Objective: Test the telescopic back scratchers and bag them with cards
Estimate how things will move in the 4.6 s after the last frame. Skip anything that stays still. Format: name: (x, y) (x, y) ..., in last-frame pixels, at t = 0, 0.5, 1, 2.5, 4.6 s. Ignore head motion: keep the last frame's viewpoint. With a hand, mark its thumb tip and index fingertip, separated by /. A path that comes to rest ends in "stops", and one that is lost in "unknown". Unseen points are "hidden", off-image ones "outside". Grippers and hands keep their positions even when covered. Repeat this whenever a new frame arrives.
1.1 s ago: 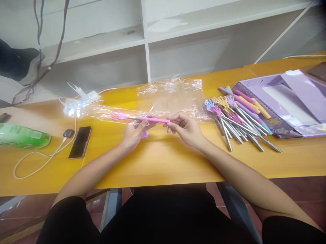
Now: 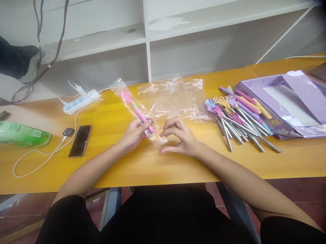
pink telescopic back scratcher: (138, 112) (143, 113) (143, 113) (152, 116) hidden
clear plastic packaging bag: (135, 108) (139, 108) (136, 103) (148, 108) hidden
left hand: (152, 121)/(151, 124) (160, 131)/(160, 132) (164, 138)/(164, 131) (163, 140)/(162, 147) (169, 154)/(160, 158)
right hand: (160, 151)/(159, 137) (161, 137)/(161, 138) (161, 135)/(165, 136) (160, 136)/(161, 145) unknown

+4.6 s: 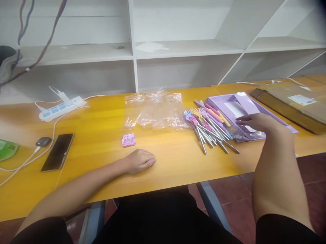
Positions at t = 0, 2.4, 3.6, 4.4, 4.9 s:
pink telescopic back scratcher: hidden hidden (185, 97) (184, 100) (171, 93)
left hand: (155, 161)/(147, 166) (146, 160)/(141, 169) (146, 119)/(142, 128) (147, 121)/(151, 120) (136, 112)/(143, 107)

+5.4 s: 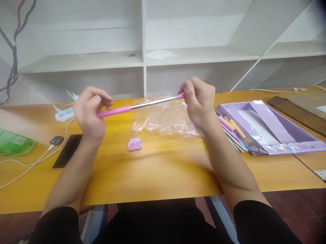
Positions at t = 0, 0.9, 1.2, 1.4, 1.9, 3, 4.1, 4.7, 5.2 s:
pink telescopic back scratcher: (149, 104) (145, 113) (142, 116) (140, 117) (141, 118) (142, 108) (141, 107) (147, 82) (161, 75)
left hand: (100, 98)/(111, 100) (112, 108)/(120, 113) (108, 104)/(118, 113) (106, 103)/(116, 115) (127, 110)/(127, 106) (131, 111)/(130, 109) (132, 111)/(129, 108) (95, 93)/(92, 91) (79, 89)/(76, 87)
right hand: (186, 82)/(180, 97) (170, 96)/(167, 110) (164, 100)/(163, 114) (161, 102)/(160, 116) (154, 113)/(161, 116) (159, 105)/(160, 108) (159, 103)/(160, 106) (204, 76)/(205, 77) (250, 58)/(250, 64)

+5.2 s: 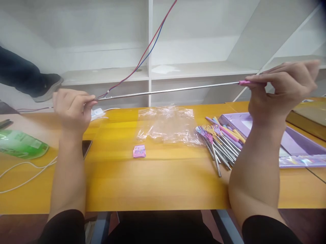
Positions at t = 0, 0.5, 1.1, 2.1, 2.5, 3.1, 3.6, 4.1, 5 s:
pink telescopic back scratcher: (166, 91) (170, 89) (167, 90) (168, 92) (166, 93) (161, 97) (150, 111) (148, 121) (149, 125)
left hand: (96, 102)/(93, 100) (86, 101)/(82, 98) (85, 100)/(84, 96) (93, 102)/(93, 102) (100, 103)/(101, 104) (91, 106)/(95, 105) (122, 115)/(125, 115) (136, 124)/(140, 123) (144, 128)/(145, 125)
right hand: (245, 76)/(246, 81) (260, 76)/(263, 83) (248, 80)/(252, 82) (245, 79)/(247, 81) (232, 81)/(232, 85) (228, 82)/(232, 87) (187, 107)/(180, 109) (172, 119)/(165, 121) (162, 125)/(161, 126)

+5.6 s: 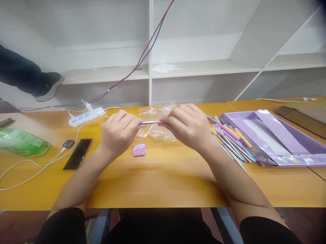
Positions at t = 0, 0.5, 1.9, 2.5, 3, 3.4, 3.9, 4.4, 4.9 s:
pink telescopic back scratcher: (148, 123) (147, 115) (171, 85) (165, 87) (169, 91) (173, 91) (164, 99) (152, 109) (150, 128)
left hand: (146, 125)/(142, 123) (132, 116)/(131, 116) (75, 98)/(70, 91) (74, 99)/(70, 92) (89, 101)/(87, 99) (97, 102)/(95, 102) (105, 107)/(106, 108) (121, 113)/(124, 114) (139, 127)/(148, 126)
right hand: (161, 122)/(166, 124) (168, 116)/(175, 116) unknown

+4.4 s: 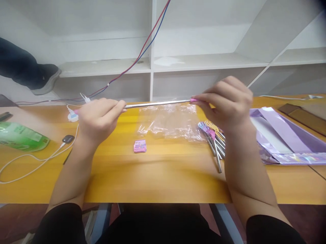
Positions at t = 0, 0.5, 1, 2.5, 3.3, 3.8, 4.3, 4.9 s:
pink telescopic back scratcher: (154, 104) (151, 123) (149, 122) (152, 105) (161, 84) (174, 83) (171, 83) (170, 83)
left hand: (121, 108)/(124, 109) (140, 122)/(149, 121) (142, 123)/(147, 122) (124, 111)/(124, 105) (102, 95)/(99, 94) (97, 95)/(90, 90) (95, 95)/(91, 89) (91, 93)/(91, 93)
right hand: (191, 100)/(194, 103) (168, 119)/(169, 122) (162, 122)/(164, 124) (193, 102)/(197, 100) (228, 75)/(238, 79) (271, 60)/(272, 75) (258, 68)/(262, 78) (257, 71)/(263, 75)

